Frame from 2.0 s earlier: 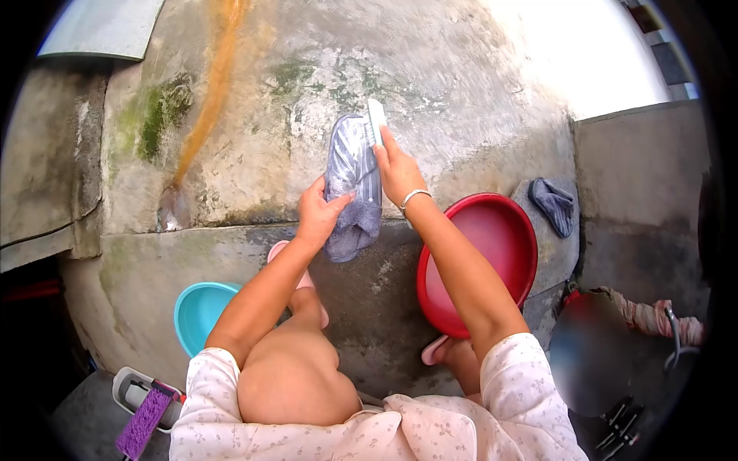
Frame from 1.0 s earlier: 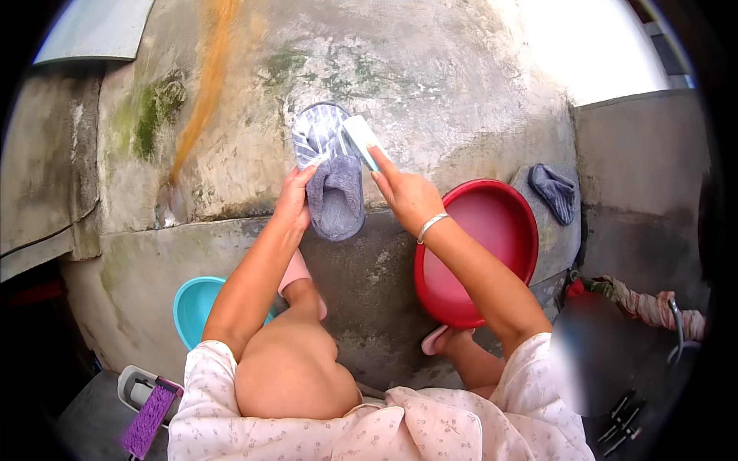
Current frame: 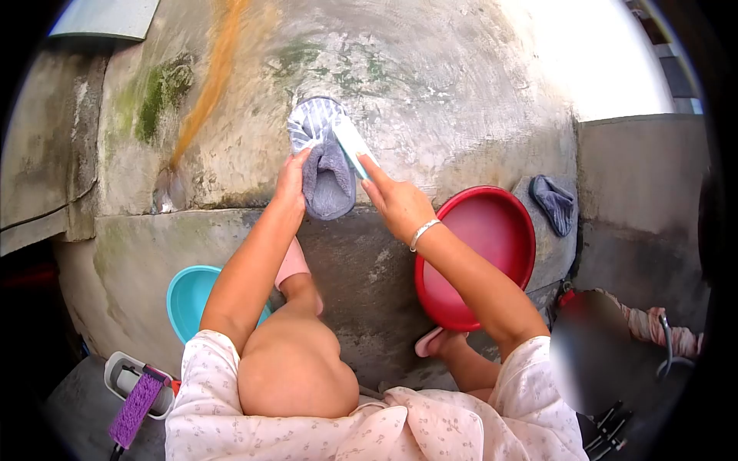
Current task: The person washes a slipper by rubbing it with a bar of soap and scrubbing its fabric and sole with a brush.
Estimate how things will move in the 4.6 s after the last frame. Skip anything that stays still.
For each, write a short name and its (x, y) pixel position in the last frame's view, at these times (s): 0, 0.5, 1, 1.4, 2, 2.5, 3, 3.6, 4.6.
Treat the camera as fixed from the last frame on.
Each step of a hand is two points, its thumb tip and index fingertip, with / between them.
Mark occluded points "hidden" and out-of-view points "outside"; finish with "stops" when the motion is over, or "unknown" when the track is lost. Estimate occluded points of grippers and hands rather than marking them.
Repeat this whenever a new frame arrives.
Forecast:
grey striped fabric slipper: (323, 158) (351, 186) (352, 195) (350, 193) (364, 212) (354, 196) (344, 193) (341, 187) (348, 163)
light blue scrub brush: (354, 152) (371, 154) (379, 147) (368, 160) (407, 178) (398, 157) (353, 176) (353, 164) (402, 139)
left hand: (314, 147)/(321, 146) (348, 177)/(348, 169) (350, 187)/(352, 175) (350, 188)/(353, 178) (356, 232)/(351, 199) (333, 209)/(327, 196) (336, 196)/(328, 185) (327, 188)/(321, 181) (320, 177)/(323, 178)
right hand: (368, 187)/(366, 159) (383, 182)/(381, 154) (383, 172)/(384, 147) (377, 182)/(379, 155) (388, 185)/(387, 191) (401, 176)/(410, 164) (362, 199)/(364, 177) (358, 186)/(361, 167) (377, 169)/(380, 167)

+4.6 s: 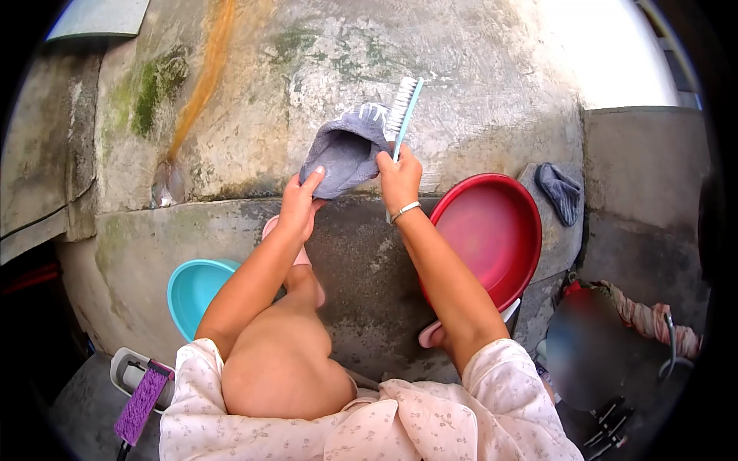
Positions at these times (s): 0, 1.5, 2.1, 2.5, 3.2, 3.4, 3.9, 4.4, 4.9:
grey striped fabric slipper: (347, 150) (349, 135) (337, 123) (348, 135) (352, 189) (350, 193) stops
light blue scrub brush: (404, 124) (362, 119) (367, 121) (362, 114) (381, 155) (377, 179) (354, 198) (355, 180) (345, 193)
left hand: (318, 165)/(321, 166) (305, 115)/(346, 110) (303, 115)/(343, 107) (312, 114)/(356, 110) (321, 163)/(350, 161) (348, 190)/(353, 190) (335, 180)/(347, 182) (341, 187)/(358, 185) (335, 188)/(357, 187)
right hand: (378, 156)/(381, 154) (365, 163)/(360, 130) (367, 160)/(366, 129) (373, 147)/(374, 116) (386, 176)/(390, 156) (378, 198)/(382, 179) (362, 224)/(359, 198) (353, 211)/(354, 186) (348, 218)/(349, 194)

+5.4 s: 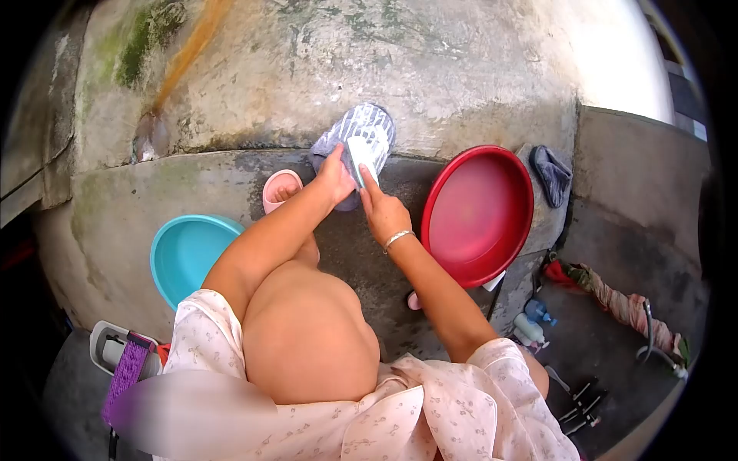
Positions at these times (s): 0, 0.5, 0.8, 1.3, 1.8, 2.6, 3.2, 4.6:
light blue scrub brush: (363, 166) (387, 142) (379, 181) (378, 189) (374, 200) (394, 153) (396, 159) (407, 134)
left hand: (339, 141)/(362, 143) (370, 164)/(353, 157) (355, 163)/(347, 170) (359, 153)/(353, 158) (359, 158)/(350, 160) (359, 160)/(351, 162) (361, 166)/(354, 174) (360, 174)/(349, 186)
right hand: (363, 194)/(363, 168) (382, 162)/(389, 142) (379, 205)/(385, 183) (375, 215)/(381, 190) (370, 225)/(377, 200) (385, 173)/(395, 152) (386, 178)/(397, 157) (393, 152)/(410, 122)

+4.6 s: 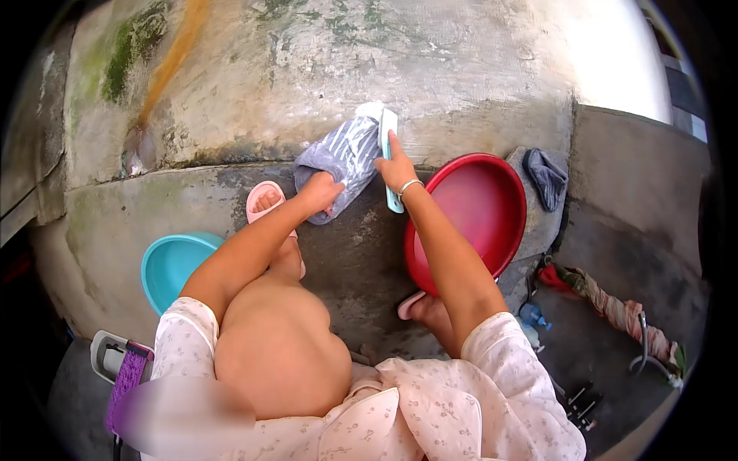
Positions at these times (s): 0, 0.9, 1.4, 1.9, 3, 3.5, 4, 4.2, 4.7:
grey striped fabric slipper: (339, 164) (343, 167) (343, 165) (342, 168) (344, 163) (323, 154) (345, 186) (351, 186) (371, 147)
light blue scrub brush: (390, 144) (361, 178) (340, 194) (333, 188) (401, 163) (394, 150) (358, 133) (386, 143) (433, 121)
left hand: (342, 187)/(331, 200) (313, 136)/(329, 139) (312, 140)/(339, 144) (299, 144)/(328, 145) (328, 150)/(337, 145) (351, 154)/(348, 151) (364, 209)/(362, 201) (367, 214)/(358, 207) (334, 180)/(340, 175)
right hand: (375, 164)/(394, 132) (365, 201)/(368, 172) (347, 222)/(346, 194) (339, 215)/(339, 186) (395, 183)/(407, 158) (394, 178)/(400, 150) (368, 165)/(364, 130) (392, 178)/(390, 143) (418, 128)/(429, 111)

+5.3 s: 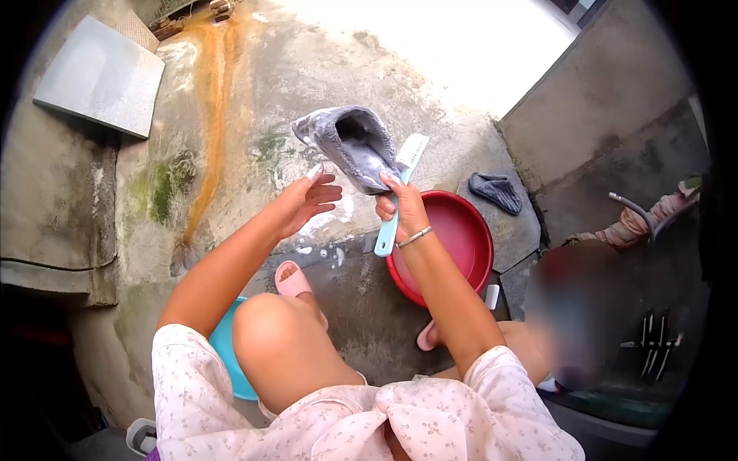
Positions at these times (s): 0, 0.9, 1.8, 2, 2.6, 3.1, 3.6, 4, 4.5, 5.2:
grey striped fabric slipper: (349, 144) (391, 161) (364, 142) (336, 140) (334, 137) (331, 126) (312, 122) (300, 116) (286, 116) (296, 121)
light blue scrub brush: (400, 179) hidden (380, 194) (394, 241) (350, 177) (348, 188) (329, 169) (320, 171) (314, 163) (330, 155)
left hand: (319, 167)/(335, 180) (395, 175)/(391, 157) (349, 147)/(351, 137) (319, 127)/(356, 140) (318, 124)/(329, 120) (321, 129)/(318, 110) (304, 123)/(305, 111) (296, 123)/(289, 108) (277, 118)/(276, 106) (283, 119)/(285, 107)
right hand: (383, 174)/(386, 179) (382, 163)/(379, 144) (343, 145)/(337, 144) (343, 158)/(336, 151) (342, 180)/(341, 159) (355, 209)/(356, 177) (333, 196)/(335, 162) (326, 194)/(321, 171) (322, 192)/(321, 164) (333, 191)/(333, 157)

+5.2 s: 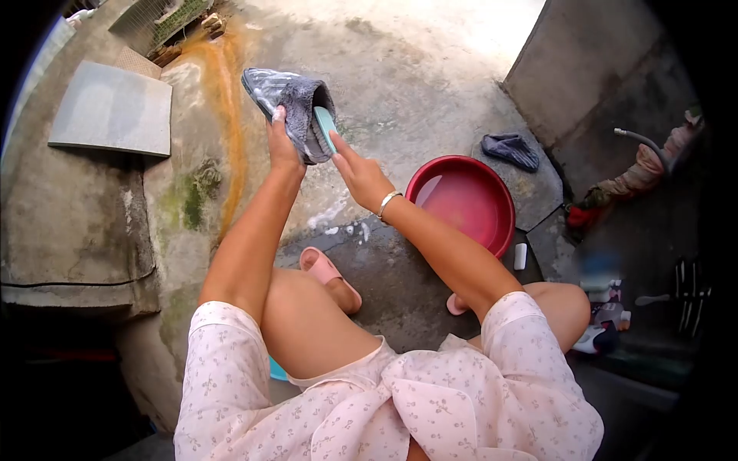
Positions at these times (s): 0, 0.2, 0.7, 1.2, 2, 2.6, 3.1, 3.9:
grey striped fabric slipper: (295, 109) (284, 102) (295, 107) (310, 106) (312, 112) (302, 107) (304, 109) (318, 105)
light blue scrub brush: (327, 131) (314, 136) (326, 138) (377, 188) (328, 127) (351, 138) (337, 145) (368, 187)
left hand: (283, 109)/(284, 100) (274, 106)/(275, 96) (282, 108)/(289, 100) (280, 104)/(317, 101) (297, 111)/(319, 108) (294, 109)/(291, 100) (281, 105)/(305, 98) (295, 101)/(322, 97)
right hand: (335, 162)/(331, 133) (323, 164)/(320, 133) (338, 168)/(331, 142) (322, 126)/(314, 119) (335, 151)/(331, 130) (364, 170)/(355, 142) (353, 178)/(341, 152) (332, 128)/(326, 113)

